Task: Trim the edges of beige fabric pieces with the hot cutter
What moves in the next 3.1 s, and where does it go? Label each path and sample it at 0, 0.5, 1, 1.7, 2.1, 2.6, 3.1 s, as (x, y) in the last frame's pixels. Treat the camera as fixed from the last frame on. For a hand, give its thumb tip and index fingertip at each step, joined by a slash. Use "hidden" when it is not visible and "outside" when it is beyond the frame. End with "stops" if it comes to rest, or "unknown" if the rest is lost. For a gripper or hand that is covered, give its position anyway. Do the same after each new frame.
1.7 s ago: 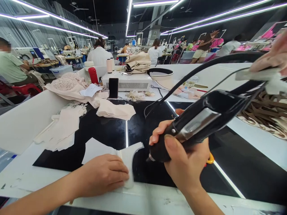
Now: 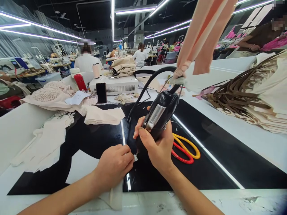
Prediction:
black handheld hot cutter: (158, 118) (159, 118) (165, 119) (164, 120) (162, 121) (169, 125) (169, 125)
left hand: (132, 154)/(130, 162) (134, 156)/(132, 164) (136, 157)/(133, 166) (137, 158)/(135, 165) (137, 158)/(136, 164) (139, 159)/(138, 162) (132, 159)/(131, 163)
right hand: (137, 125)/(147, 122) (137, 125)/(148, 121) (141, 127)/(153, 124) (142, 127)/(151, 121) (143, 127)/(151, 123) (145, 131)/(156, 127) (144, 131)/(155, 127)

